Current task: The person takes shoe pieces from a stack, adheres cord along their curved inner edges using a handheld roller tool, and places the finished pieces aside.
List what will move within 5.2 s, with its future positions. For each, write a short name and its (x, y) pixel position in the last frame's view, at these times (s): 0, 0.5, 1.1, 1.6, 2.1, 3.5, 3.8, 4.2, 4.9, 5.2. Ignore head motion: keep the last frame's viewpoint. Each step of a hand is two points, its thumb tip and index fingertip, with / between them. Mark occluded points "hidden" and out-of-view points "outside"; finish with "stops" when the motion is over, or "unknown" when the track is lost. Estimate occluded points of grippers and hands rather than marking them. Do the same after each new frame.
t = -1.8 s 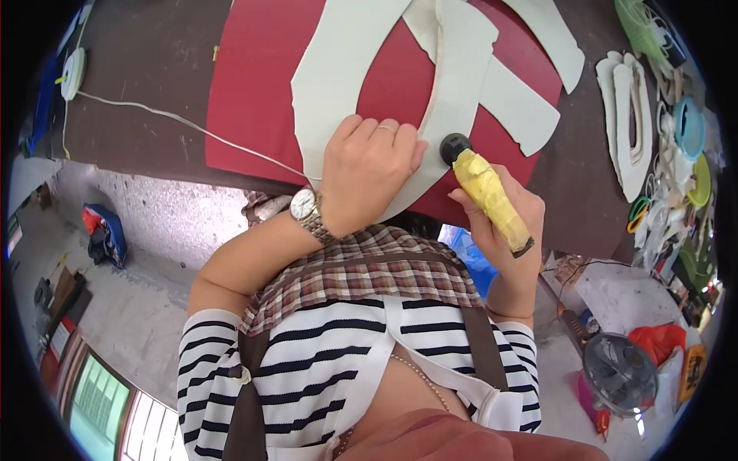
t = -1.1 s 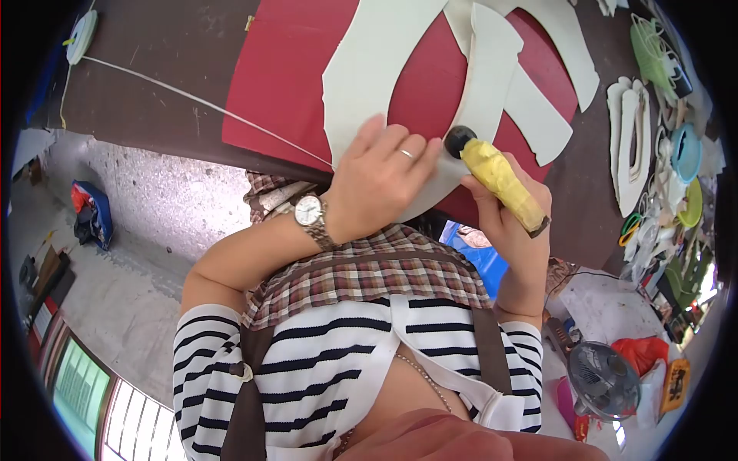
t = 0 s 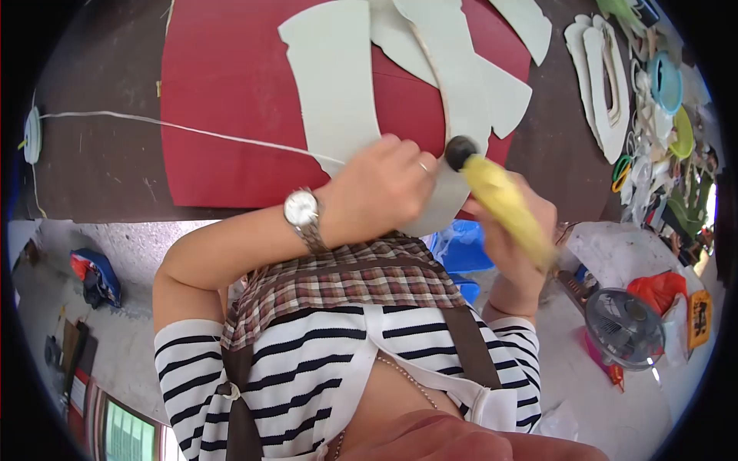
hammer with yellow taped head: (502, 202) (472, 213) (486, 217) (453, 226) (475, 217) (556, 180) (558, 202) (550, 205) (513, 198) (482, 195)
white U-shaped shoe piece: (467, 115) (464, 132) (457, 124) (452, 139) (465, 129) (524, 108) (529, 113) (539, 119) (529, 111) (521, 100)
thin white cord: (190, 129) (184, 133) (177, 142) (168, 138) (171, 156) (187, 104) (202, 103) (220, 111) (187, 104) (160, 116)
left hand: (404, 190)/(425, 167) (394, 182)/(416, 163) (383, 191)/(399, 171) (373, 188)/(387, 174) (394, 187)/(410, 176) (437, 165)/(464, 151) (457, 166)/(484, 152) (448, 172)/(472, 160) (390, 164)/(423, 147) (367, 164)/(398, 149)
right hand: (459, 202)/(484, 183) (450, 217)/(470, 192) (444, 223)/(466, 189) (422, 238)/(442, 208) (444, 224)/(461, 195) (523, 172)/(536, 161) (527, 200)/(538, 180) (511, 196)/(527, 180) (471, 209)/(490, 169) (444, 192)/(460, 169)

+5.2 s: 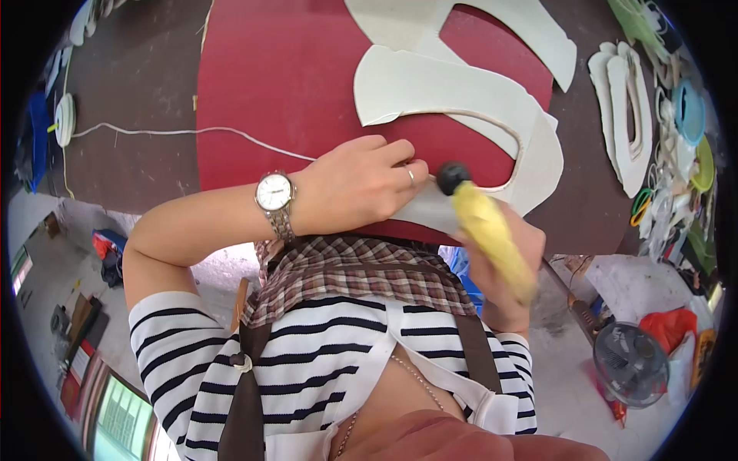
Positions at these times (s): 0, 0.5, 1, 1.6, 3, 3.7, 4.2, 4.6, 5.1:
hammer with yellow taped head: (488, 230) (438, 210) (449, 198) (594, 231) (594, 231) (588, 231) (585, 173) (557, 155) (531, 173)
white U-shaped shoe piece: (536, 138) (516, 130) (514, 128) (572, 152) (629, 170) hidden hidden hidden hidden
white U-shaped shoe piece: (404, 23) (404, 23) (404, 23) (404, 23) (404, 23) (330, 53) (314, 58) (312, 91) (309, 99)
thin white cord: (196, 131) (163, 135) (152, 134) (191, 130) outside (183, 152) (251, 114) (219, 136) (213, 141)
left hand: (386, 192)/(416, 179) (346, 176)/(374, 158) (323, 147)/(349, 144) (399, 179)/(407, 167) outside (376, 148)/(386, 141) (501, 123)/(506, 114) (460, 151)/(480, 128) (432, 159)/(457, 134)
right hand: (453, 225)/(471, 204) (419, 223)/(426, 180) (429, 205)/(441, 173) (400, 207)/(429, 184) (656, 185)/(660, 205) (555, 222)/(571, 202) (541, 160)/(556, 140) (518, 148)/(539, 138) (494, 174)/(517, 149)

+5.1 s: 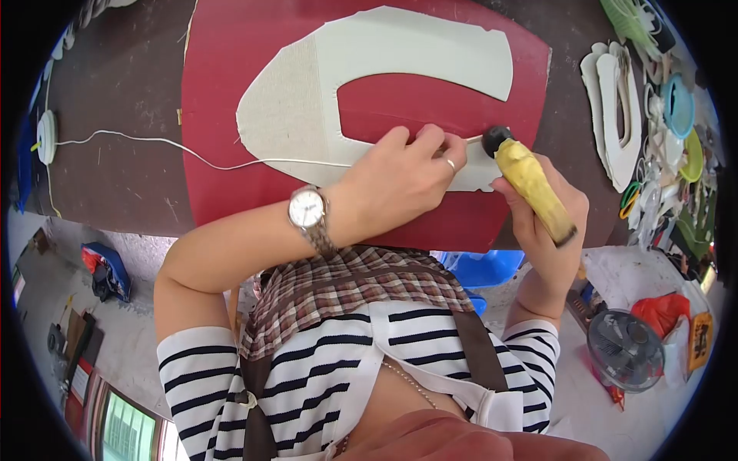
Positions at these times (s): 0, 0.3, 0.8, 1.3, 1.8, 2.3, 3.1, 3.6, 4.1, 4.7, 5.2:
hammer with yellow taped head: (530, 187) (574, 209) (512, 225) (471, 234) (468, 233) (506, 237) (478, 251) (530, 252) (518, 251) (474, 261) (462, 268)
white U-shaped shoe piece: (300, 109) (338, 127) (331, 134) (290, 155) (265, 161) (361, 164) (445, 173) (461, 216) (486, 175) (474, 183) (468, 187)
thin white cord: (202, 159) (214, 151) (212, 161) (175, 161) (157, 162) (208, 160) (198, 172) (209, 164) (225, 169) (213, 177) (203, 187)
left hand: (428, 168)/(453, 143) (454, 176)/(472, 163) (424, 197)/(448, 168) (369, 216)/(398, 189) (351, 205)/(365, 197) (417, 216)/(439, 195) (405, 219)/(415, 204) (429, 213)/(439, 205) (429, 221)/(448, 204) (414, 221)/(427, 206) (404, 232)/(415, 221)
right hand: (492, 185)/(515, 160) (531, 196)/(546, 181) (474, 215)/(496, 199) (435, 230)/(454, 212) (436, 236)/(447, 216) (467, 228)/(489, 215) (437, 244)/(461, 224) (484, 240)/(498, 220) (477, 243)/(502, 224) (447, 259)/(468, 236) (433, 264)/(459, 244)

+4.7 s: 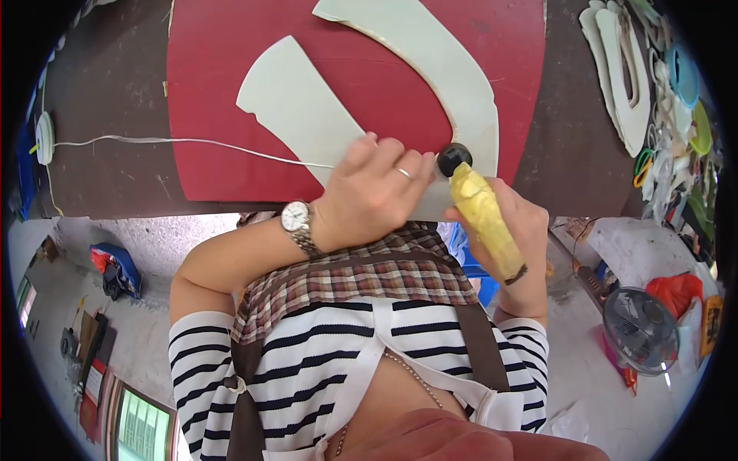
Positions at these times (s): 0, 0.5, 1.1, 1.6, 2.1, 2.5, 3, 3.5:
hammer with yellow taped head: (482, 214) (471, 221) (471, 234) (448, 230) (591, 131) (565, 151) (542, 166) (482, 153)
white U-shaped shoe piece: (475, 127) (471, 131) (466, 148) (461, 142) (533, 47) (553, 69) (541, 67) (534, 67)
thin white cord: (196, 141) (188, 154) (180, 157) (125, 136) (188, 89) (198, 81) (193, 89) (135, 104)
left hand: (413, 176)/(426, 159) (403, 190)/(415, 176) (377, 202)/(396, 185) (360, 181)/(388, 170) (446, 124)/(480, 104) (465, 131)/(487, 112) (418, 133)/(453, 111) (379, 133)/(421, 102)
right hand: (452, 216)/(474, 188) (437, 222)/(464, 196) (432, 239)/(458, 203) (436, 237)/(439, 205) (539, 118)/(554, 108) (528, 143)/(548, 130) (500, 163)/(523, 129) (444, 158)/(481, 143)

